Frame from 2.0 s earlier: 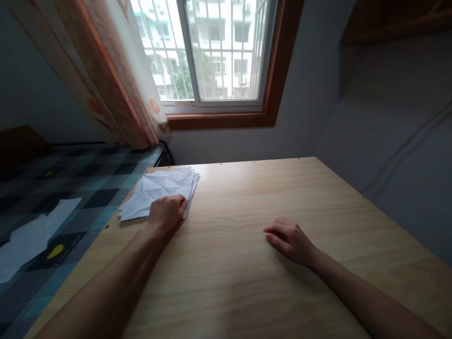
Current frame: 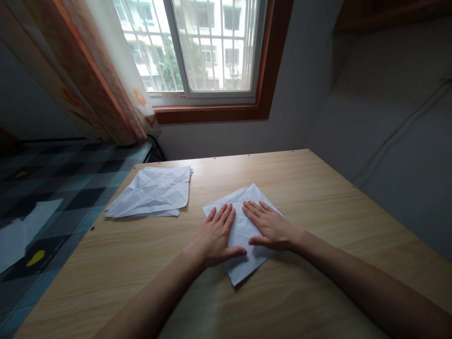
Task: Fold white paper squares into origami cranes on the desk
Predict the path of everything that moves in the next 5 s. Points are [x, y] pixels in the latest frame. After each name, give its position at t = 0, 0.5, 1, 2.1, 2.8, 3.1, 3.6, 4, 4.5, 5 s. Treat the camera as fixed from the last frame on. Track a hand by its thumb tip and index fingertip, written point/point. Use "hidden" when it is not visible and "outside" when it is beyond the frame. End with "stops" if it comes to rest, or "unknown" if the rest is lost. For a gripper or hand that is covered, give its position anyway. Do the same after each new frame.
creased white paper square: [242, 227] [243, 229] [239, 227] [223, 216] [228, 219] [229, 219] [225, 220] [223, 219] [224, 219] [224, 216]
left hand: [247, 253]/[237, 211] [220, 266]/[219, 215] [223, 289]/[233, 237] [203, 225]/[185, 198] [229, 232]/[224, 205] [221, 227]/[215, 203] [239, 239]/[237, 237] [240, 255]/[234, 241] [237, 246]/[233, 241] [231, 234]/[230, 238]
right hand: [247, 245]/[241, 209] [279, 254]/[267, 208] unknown

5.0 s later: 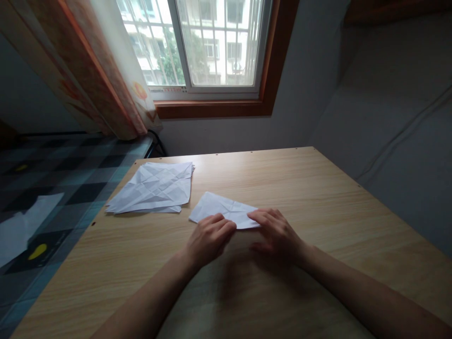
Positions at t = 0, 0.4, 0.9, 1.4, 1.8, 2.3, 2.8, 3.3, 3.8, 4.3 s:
creased white paper square: [226, 213] [228, 210] [228, 209] [226, 207] [212, 186] [242, 218] [242, 226] [238, 221] stops
left hand: [233, 231]/[232, 235] [232, 229]/[238, 223] [235, 231]/[239, 229] [232, 230]/[237, 226] [219, 207]/[214, 208] [229, 215]/[221, 201] [230, 227]/[232, 206] [228, 225]/[222, 201] [229, 233]/[245, 217] [242, 243]/[245, 220]
right hand: [252, 250]/[248, 220] [258, 222]/[254, 217] [255, 222]/[246, 219] [256, 225]/[249, 219] [262, 215]/[265, 191] [262, 226]/[248, 222] [262, 239]/[248, 237] [260, 233]/[255, 233] [254, 218]/[250, 210] [257, 227]/[246, 220]

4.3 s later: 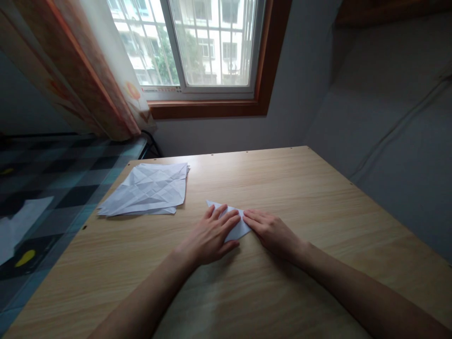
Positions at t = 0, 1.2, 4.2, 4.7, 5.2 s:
creased white paper square: [234, 222] [216, 192] [245, 206] [236, 213] [236, 217]
left hand: [238, 243]/[240, 220] [196, 196]/[196, 196] [254, 233]/[235, 191] [224, 216]/[230, 190] [221, 215]/[231, 208]
right hand: [253, 227]/[241, 220] [266, 205]/[267, 188] [242, 201]/[256, 180] [246, 200]/[238, 195] [247, 217]/[238, 209]

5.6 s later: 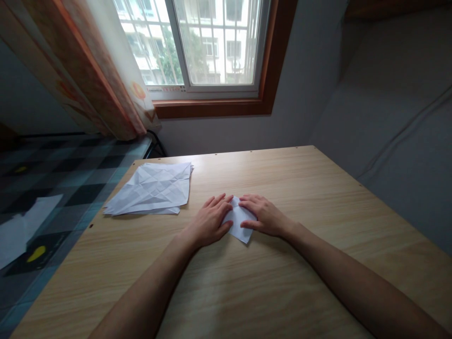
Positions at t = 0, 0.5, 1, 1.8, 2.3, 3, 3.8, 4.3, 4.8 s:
creased white paper square: [239, 219] [238, 221] [238, 220] [239, 219] [233, 209] [235, 214] [238, 215] [240, 222] [241, 220]
left hand: [230, 223]/[235, 211] [239, 226]/[238, 200] [240, 229]/[238, 198] [227, 249]/[229, 219] [234, 231]/[231, 221] [228, 222]/[226, 229] [229, 228]/[233, 224] [233, 235]/[232, 219] [235, 240]/[237, 217]
right hand: [240, 226]/[238, 206] [233, 240]/[236, 203] [237, 252]/[243, 212] [247, 229]/[244, 201] [246, 230]/[240, 216] [246, 224]/[250, 227] [243, 228]/[245, 230] [264, 215]/[248, 208] [259, 216]/[252, 217]

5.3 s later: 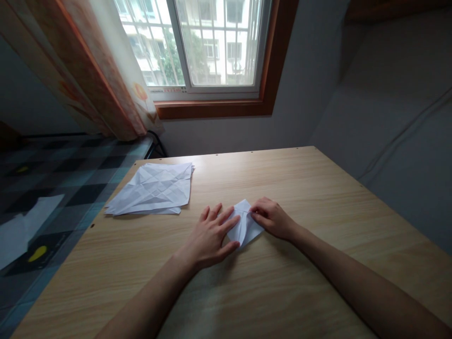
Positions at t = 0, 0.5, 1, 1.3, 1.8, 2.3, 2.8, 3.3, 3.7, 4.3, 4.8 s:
creased white paper square: [244, 223] [244, 224] [243, 223] [242, 221] [242, 223] [241, 225] [239, 224] [240, 223] [240, 223] [245, 226] [235, 213]
left hand: [237, 243]/[241, 219] [240, 241]/[241, 218] [241, 240]/[246, 220] [241, 241]/[242, 216] [245, 251]/[238, 209] [243, 254]/[227, 232] [241, 246]/[232, 222] [234, 232]/[231, 226] [225, 221]/[226, 225] [231, 231]/[234, 232] [223, 223]/[229, 214]
right hand: [253, 214]/[250, 216] [250, 212]/[249, 210] [253, 225]/[249, 227] [247, 232]/[246, 220] [242, 234]/[244, 208] [260, 231]/[246, 219] [255, 220]/[251, 223] [256, 214]/[257, 220] [254, 223]/[253, 207] [257, 213]/[250, 212] [237, 242]/[235, 233]

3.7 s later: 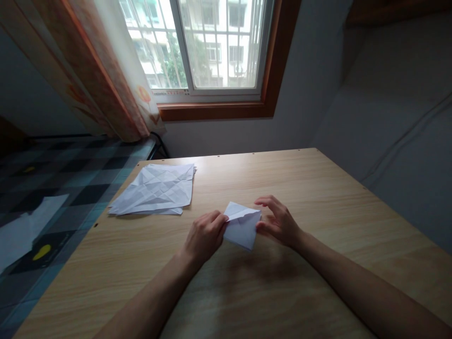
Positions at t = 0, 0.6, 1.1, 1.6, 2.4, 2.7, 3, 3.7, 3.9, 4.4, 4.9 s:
creased white paper square: [242, 224] [247, 227] [237, 214] [236, 217] [237, 215] [237, 216] [237, 218] [240, 215] stops
left hand: [226, 222]/[227, 226] [233, 232]/[235, 233] [224, 224]/[231, 215] [219, 220]/[231, 208] [219, 228]/[228, 223] [223, 225]/[224, 224] [228, 228]/[227, 229] [226, 215]/[229, 207] [228, 216]/[225, 218] [228, 222]/[238, 213] [229, 223]/[235, 212]
right hand: [255, 224]/[255, 209] [258, 214]/[251, 213] [238, 243]/[236, 234] [239, 236]/[239, 233] [243, 234]/[243, 230] [242, 235]/[243, 230] [242, 232]/[246, 231] [246, 229]/[246, 230] [245, 229]/[245, 230] [245, 230]/[241, 230] [245, 229]/[239, 229]

